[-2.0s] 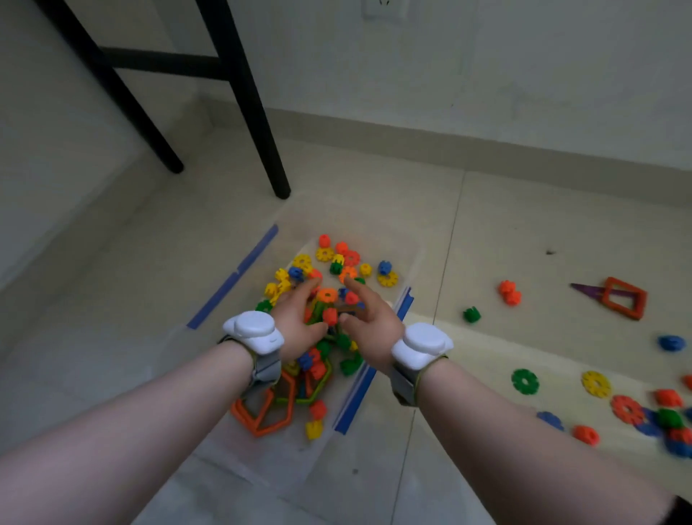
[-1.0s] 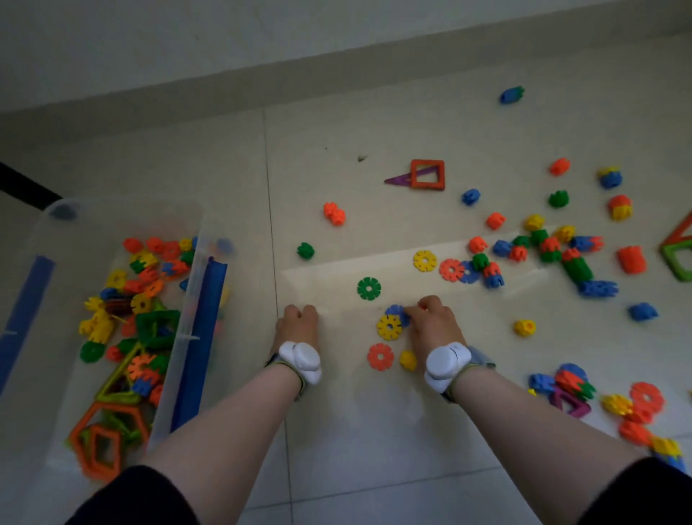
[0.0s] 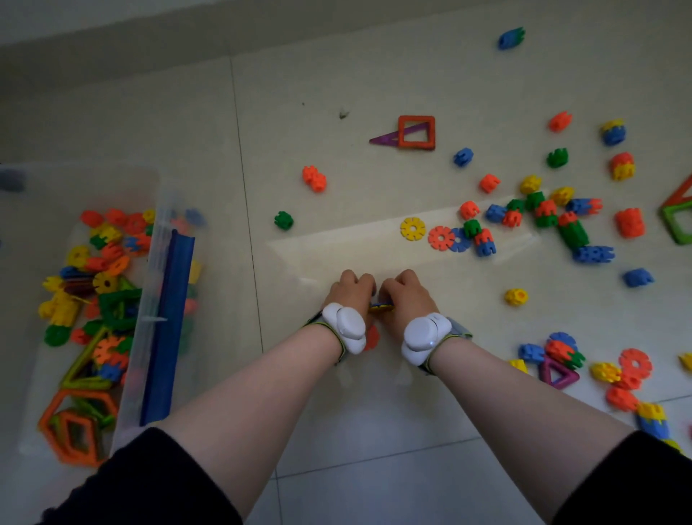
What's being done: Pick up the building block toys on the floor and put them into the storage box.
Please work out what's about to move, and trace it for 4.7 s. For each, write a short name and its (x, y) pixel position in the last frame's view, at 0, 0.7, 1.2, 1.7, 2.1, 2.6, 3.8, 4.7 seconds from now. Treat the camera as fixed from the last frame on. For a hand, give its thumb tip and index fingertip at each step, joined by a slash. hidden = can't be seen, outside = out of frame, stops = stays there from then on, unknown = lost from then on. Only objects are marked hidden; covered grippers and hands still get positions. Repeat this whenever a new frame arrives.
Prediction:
green flower disc: hidden (364, 347) (150, 279) hidden hidden hidden hidden hidden
bunch of yellow and colored flower discs: (379, 307) (376, 344) (199, 277) hidden hidden hidden hidden hidden
small green block: (283, 221) (283, 221) (283, 221) (283, 221) (283, 221) (287, 219) hidden (440, 248)
cluster of orange blocks: (315, 179) (315, 179) (315, 179) (315, 179) (315, 179) (318, 204) (463, 218) (475, 248)
left hand: (370, 310)/(367, 288) (369, 352)/(355, 328) (164, 256)/(159, 277) (134, 215)/(118, 187) (287, 223)/(270, 192) (289, 221)/(281, 214) (452, 236)/(443, 212) (445, 249)/(439, 237)
right hand: (382, 305)/(384, 300) (386, 342)/(386, 339) (193, 281)/(201, 294) (166, 240)/(144, 206) (314, 214)/(316, 175) (315, 208)/(310, 194) (460, 226)/(457, 192) (470, 258)/(477, 232)

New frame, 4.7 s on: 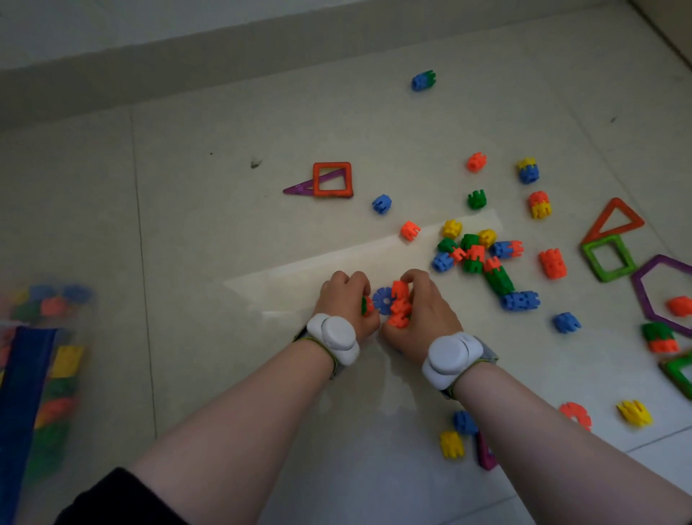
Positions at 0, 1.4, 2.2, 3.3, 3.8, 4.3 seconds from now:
clear storage box with blue handles: (27, 395) (27, 395) (27, 395) (78, 366) (217, 305) (215, 300)
cluster of orange blocks: (399, 304) (421, 296) (372, 316) hidden hidden hidden
left hand: (368, 307)/(363, 293) (388, 305)/(381, 280) (326, 321)/(332, 303) (115, 384)/(107, 337) (334, 328)/(322, 272) (484, 467)/(468, 369)
right hand: (394, 316)/(400, 286) (402, 308)/(416, 276) (358, 335)/(364, 299) (82, 317)/(97, 293) (372, 335)/(380, 282) (599, 476)/(617, 426)

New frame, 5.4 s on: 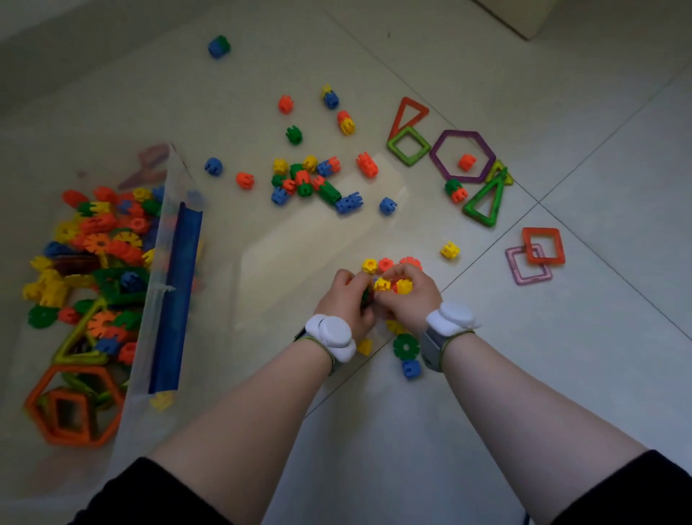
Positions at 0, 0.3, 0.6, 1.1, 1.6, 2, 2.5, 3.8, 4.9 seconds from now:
clear storage box with blue handles: (86, 298) (86, 298) (86, 298) (64, 312) (72, 312) stops
bunch of mixed blocks with purple triangle: (381, 288) (305, 259) (95, 244) hidden hidden hidden hidden hidden hidden
blue flower disc: hidden hidden hidden (369, 290) (369, 290) (370, 295) (373, 292) (379, 358) hidden
bunch of yellow and orange pieces: hidden hidden hidden (365, 266) (365, 266) (376, 277) (391, 266) (392, 322) (413, 311)
left hand: (370, 307)/(368, 290) (302, 276)/(296, 260) (105, 263)/(80, 233) (178, 276)/(123, 214) (388, 358)/(342, 303) (373, 301)/(356, 264) (370, 294)/(357, 283) (378, 358)/(384, 347) (404, 348)/(391, 341)
right hand: (378, 297)/(381, 281) (300, 257)/(306, 238) (63, 245)/(64, 215) (188, 222)/(160, 169) (400, 286)/(375, 231) (378, 278)/(371, 266) (393, 271)/(381, 257) (399, 309)/(386, 304) (411, 314)/(404, 309)

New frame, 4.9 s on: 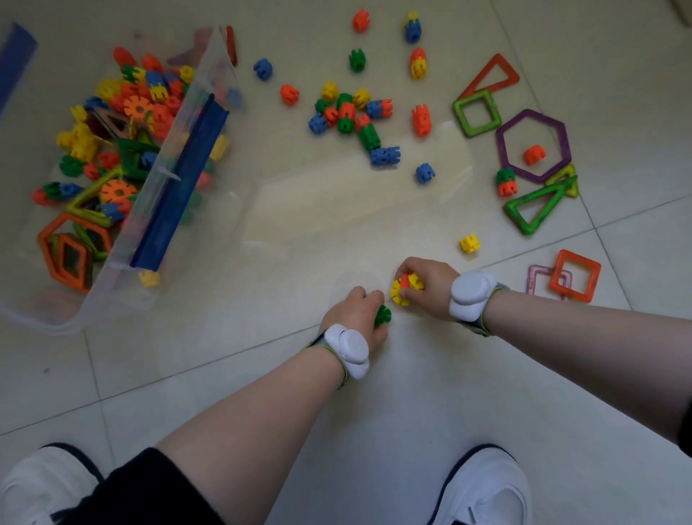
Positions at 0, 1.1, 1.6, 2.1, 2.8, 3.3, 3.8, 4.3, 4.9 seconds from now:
bunch of orange, pink and green magnetic frames: (566, 278) (566, 278) (585, 275) (540, 256) (582, 187) (564, 190) (565, 208) (561, 192) (523, 220)
green and orange block: (506, 182) (506, 182) (506, 182) (506, 182) (504, 188) (539, 145) (514, 159) (502, 178) (471, 195)
purple hexagon frame: (533, 145) (533, 145) (533, 145) (533, 145) (533, 145) (533, 145) (533, 145) (495, 153) (476, 174)
left hand: (381, 318)/(372, 307) (329, 152)/(292, 116) (475, 262)/(480, 217) (466, 220)/(466, 213) (520, 196)/(499, 176) (534, 149)/(545, 123) (509, 157)/(511, 148) (513, 185)/(511, 180) (483, 199)/(479, 197)
right hand: (400, 289)/(397, 281) (401, 163)/(395, 93) (556, 299)/(583, 246) (510, 272)/(522, 244) (520, 197)/(574, 153) (510, 211)/(524, 181) (508, 219)/(532, 201) (521, 188)/(548, 166) (491, 220)/(486, 206)

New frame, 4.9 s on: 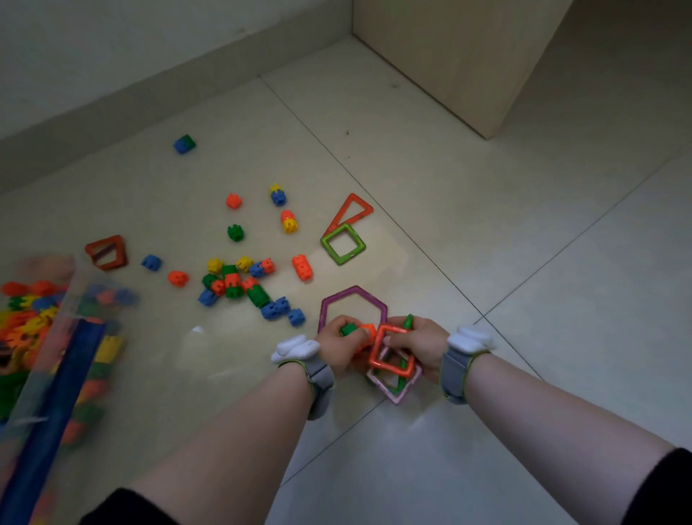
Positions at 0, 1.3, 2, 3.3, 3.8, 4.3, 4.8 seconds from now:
bunch of orange, pink and green magnetic frames: (393, 359) outside hidden hidden hidden hidden hidden
green and orange block: (357, 331) (31, 302) hidden hidden hidden hidden hidden
purple hexagon frame: (354, 312) (25, 287) hidden hidden hidden hidden hidden
bunch of green, orange and blue blocks: (238, 285) hidden hidden (247, 290) (215, 292) outside hidden
left hand: (372, 329)/(366, 330) (50, 302)/(48, 302) outside (250, 308)/(240, 278) (215, 313)/(216, 285) outside (36, 270)/outside
right hand: (385, 346)/(377, 334) (82, 325)/(81, 316) outside (251, 296)/(241, 272) (230, 298)/(216, 277) outside (121, 263)/(104, 218)

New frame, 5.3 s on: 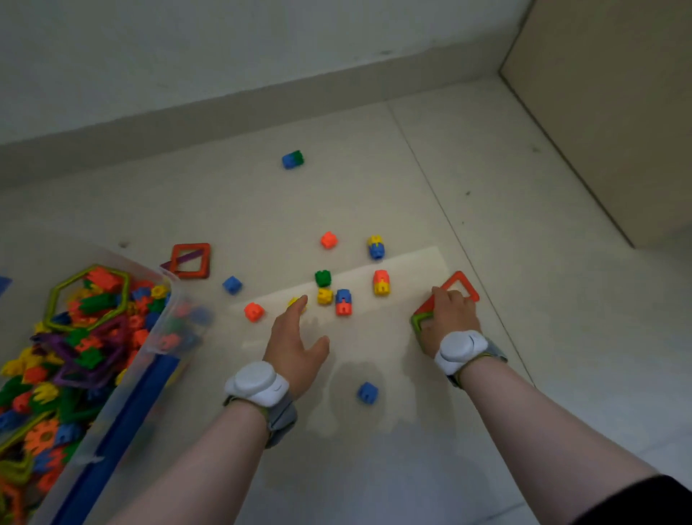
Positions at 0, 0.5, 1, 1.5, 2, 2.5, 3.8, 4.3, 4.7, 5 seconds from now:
clear storage box with blue handles: (70, 373) (70, 373) (70, 373) (70, 373) (70, 373) (70, 373) (12, 392) outside stops
green square and orange triangle frames: (438, 306) (392, 319) (373, 304) (372, 281) (377, 299) (197, 279) hidden hidden hidden hidden
bunch of blue, orange and yellow blocks: (343, 302) (343, 302) (343, 302) (341, 293) (330, 307) (133, 298) hidden hidden hidden hidden
small orange block: (254, 312) (254, 312) (254, 312) (254, 312) (254, 312) (254, 312) (254, 312) (261, 309) (267, 307) (321, 259)
left hand: (325, 337)/(303, 295) (380, 406)/(378, 368) (340, 310)/(313, 269) (351, 300)/(340, 280) (338, 316)/(332, 295) (164, 308)/(157, 280) (18, 374)/(36, 323) (97, 306)/(96, 251) (212, 315)/(219, 274) (241, 294)/(248, 284)
right hand: (428, 323)/(435, 293) (397, 312)/(394, 301) (369, 289)/(371, 272) (361, 274)/(366, 236) (374, 294)/(378, 269) (191, 272)/(207, 252) (30, 364)/(55, 306) (180, 308)/(195, 267) (264, 306)/(266, 301) (323, 259)/(322, 228)

